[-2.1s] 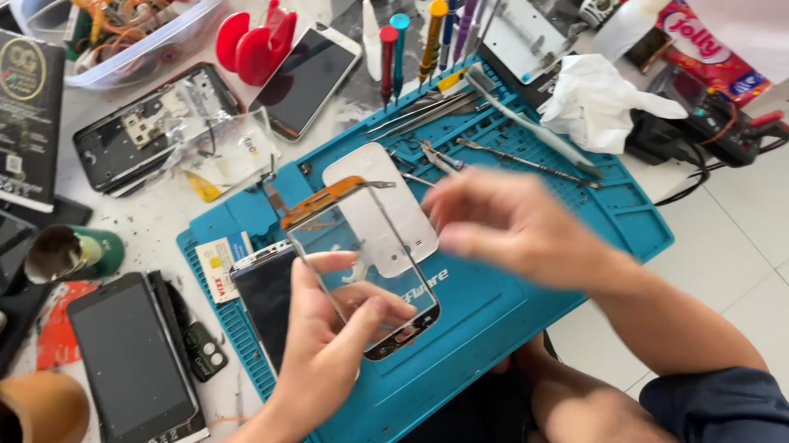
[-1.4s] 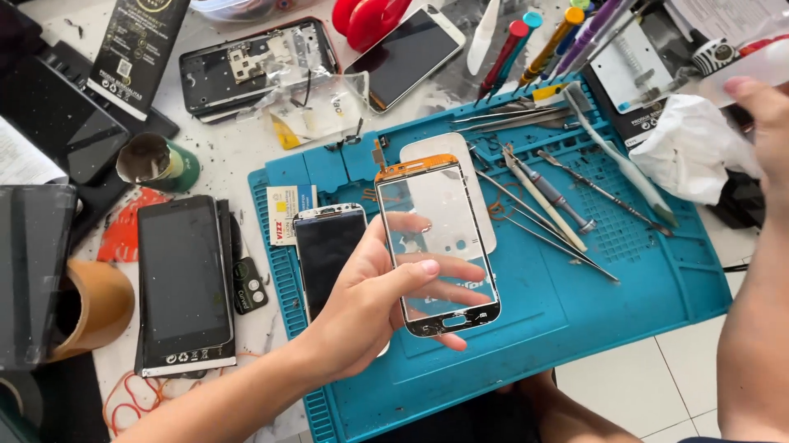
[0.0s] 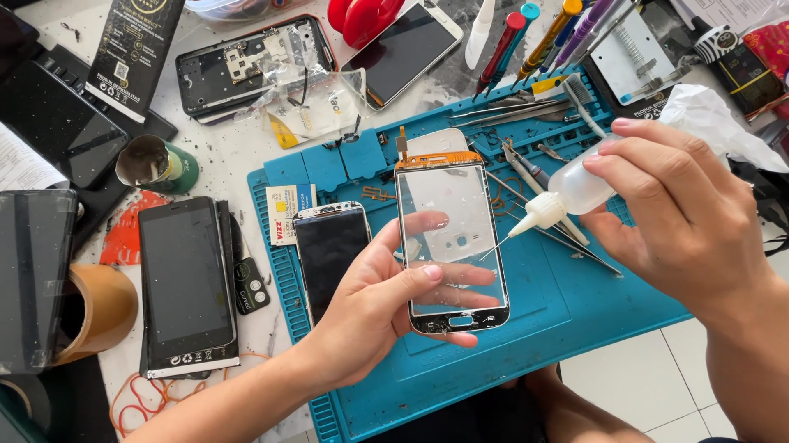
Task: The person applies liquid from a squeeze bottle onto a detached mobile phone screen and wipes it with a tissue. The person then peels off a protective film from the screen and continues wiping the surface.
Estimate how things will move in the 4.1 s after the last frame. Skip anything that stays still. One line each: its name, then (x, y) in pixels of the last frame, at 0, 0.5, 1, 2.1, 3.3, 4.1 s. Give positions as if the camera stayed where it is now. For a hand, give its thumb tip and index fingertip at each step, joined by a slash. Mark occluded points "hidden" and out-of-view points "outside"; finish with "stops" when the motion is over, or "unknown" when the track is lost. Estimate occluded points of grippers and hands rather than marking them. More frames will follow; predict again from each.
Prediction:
translucent squeeze bottle with needle tip: (578, 188) (577, 187) (613, 172) (761, 60) (741, 82) (741, 82)
crumpled white tissue: (708, 122) (708, 122) (708, 122) (708, 122) (595, 255) (543, 233)
left hand: (441, 268)/(449, 228) (444, 271)/(454, 232) (447, 271)/(453, 232) (456, 273)/(459, 230) (437, 266)/(454, 234) (441, 275)/(455, 250)
right hand: (573, 183)/(593, 158) (571, 182)/(587, 161) (603, 184)/(629, 141) (708, 75)/(755, 75) (560, 274)/(584, 252) (519, 276)/(480, 248)

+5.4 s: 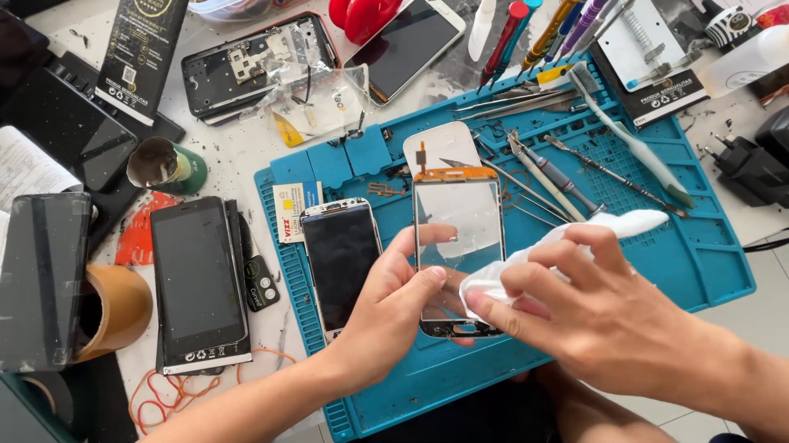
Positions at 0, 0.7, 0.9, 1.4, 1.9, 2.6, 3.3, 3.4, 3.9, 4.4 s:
crumpled white tissue: (524, 265) (518, 264) (514, 259) (508, 242) (498, 250) (497, 241) (506, 235) (513, 237) (492, 255) (491, 257)
right hand: (514, 310)/(472, 293) (513, 313)/(475, 299) (505, 312)/(466, 291) (506, 273)/(474, 277) (505, 277)/(464, 279) (512, 259)/(469, 272) (509, 253)/(470, 254) (514, 261)/(473, 254) (503, 286)/(461, 280) (490, 302)/(451, 290)

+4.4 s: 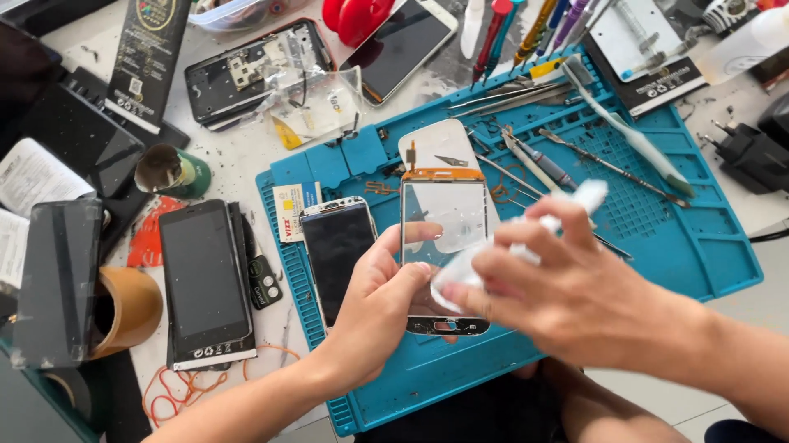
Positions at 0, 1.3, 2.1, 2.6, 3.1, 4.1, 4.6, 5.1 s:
clear phone screen glass with orange flex cable: (445, 250) (437, 247) (422, 236) (421, 233) (414, 231) (428, 241) (443, 261) (434, 248)
crumpled white tissue: (487, 253) (482, 248) (485, 249) (476, 253) (477, 263) (506, 263) (520, 215) (505, 265)
left hand: (432, 271)/(441, 238) (422, 267)/(432, 233) (404, 256)/(417, 223) (405, 260)/(416, 220) (400, 257)/(412, 222) (411, 263)/(424, 236) (421, 277)/(437, 254) (415, 271)/(430, 242)
right hand: (483, 298)/(445, 287) (494, 258)/(449, 272) (495, 260)/(443, 265) (487, 270)/(438, 268) (478, 284)/(431, 286) (491, 324)/(450, 318) (508, 242)/(459, 256) (484, 333)/(447, 316)

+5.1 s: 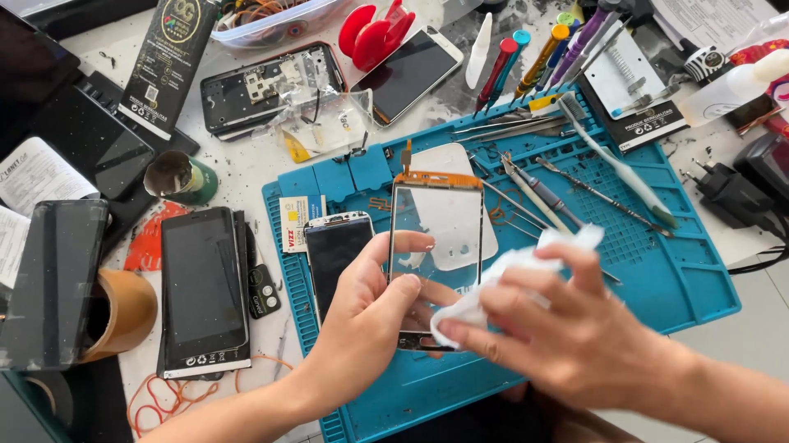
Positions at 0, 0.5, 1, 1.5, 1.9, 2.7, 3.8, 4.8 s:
crumpled white tissue: (503, 277) (509, 246) (505, 251) (506, 262) (506, 276) (512, 262) (521, 265) (528, 266)
left hand: (417, 280)/(432, 254) (415, 277)/(428, 246) (414, 269)/(428, 246) (417, 272)/(432, 247) (416, 274)/(433, 247) (423, 279)/(440, 257) (418, 283)/(436, 256) (424, 268)/(434, 238)
right hand: (483, 340)/(447, 324) (485, 296)/(449, 282) (500, 265)/(461, 262) (517, 280)/(472, 270) (524, 285)/(477, 275) (504, 271)/(477, 258) (532, 281)/(491, 271) (529, 238)/(512, 246)

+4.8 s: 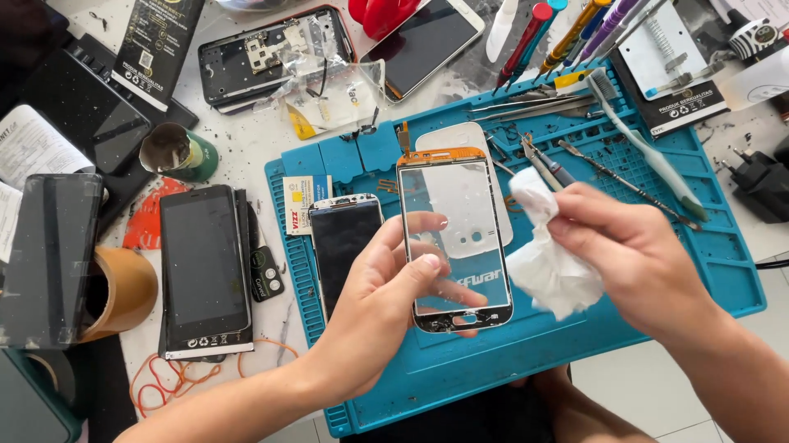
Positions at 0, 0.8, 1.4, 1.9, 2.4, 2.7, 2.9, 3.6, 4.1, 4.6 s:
clear phone screen glass with orange flex cable: (454, 239) (459, 229) (455, 230) (473, 243) (463, 234) (483, 255) (478, 251) (403, 198) (419, 210) (431, 219)
crumpled white tissue: (549, 256) (548, 341) (533, 336) (541, 325) (544, 334) (559, 300) (565, 308) (561, 333) (553, 303) (537, 272)
left hand: (439, 256)/(450, 224) (439, 250)/(447, 237) (437, 252)/(442, 233) (453, 266)/(457, 250) (446, 257)/(448, 241) (466, 278)/(468, 256) (461, 274)/(465, 251) (396, 221)/(393, 205) (411, 231)/(409, 214) (417, 236)/(416, 221)
right hand: (552, 226)/(533, 233) (524, 299)/(479, 303) (516, 295)/(476, 304) (518, 283)/(486, 291) (528, 294)/(503, 312) (543, 265)/(499, 253) (541, 271)/(492, 255) (558, 302)/(516, 309) (551, 269)/(522, 260) (541, 267)/(540, 231)

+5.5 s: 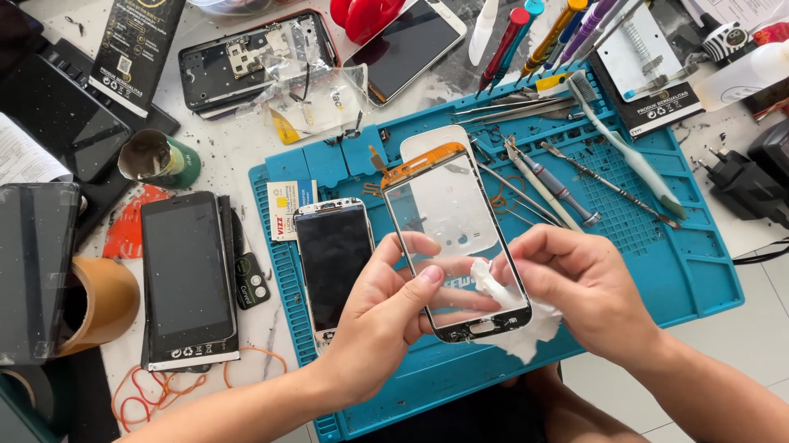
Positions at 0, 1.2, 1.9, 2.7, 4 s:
clear phone screen glass with orange flex cable: (455, 244) (444, 239) (438, 231) (465, 252) (460, 230)
crumpled white tissue: (520, 314) (517, 302) (513, 292) (533, 263) (649, 164)
left hand: (437, 267)/(436, 257) (427, 265)/(425, 252) (423, 261)/(421, 250) (443, 270)/(456, 251) (434, 253)/(446, 213)
right hand: (513, 265)/(503, 269) (520, 262)/(548, 264) (532, 332)/(486, 212) (537, 261)/(507, 248) (527, 263)/(503, 209)

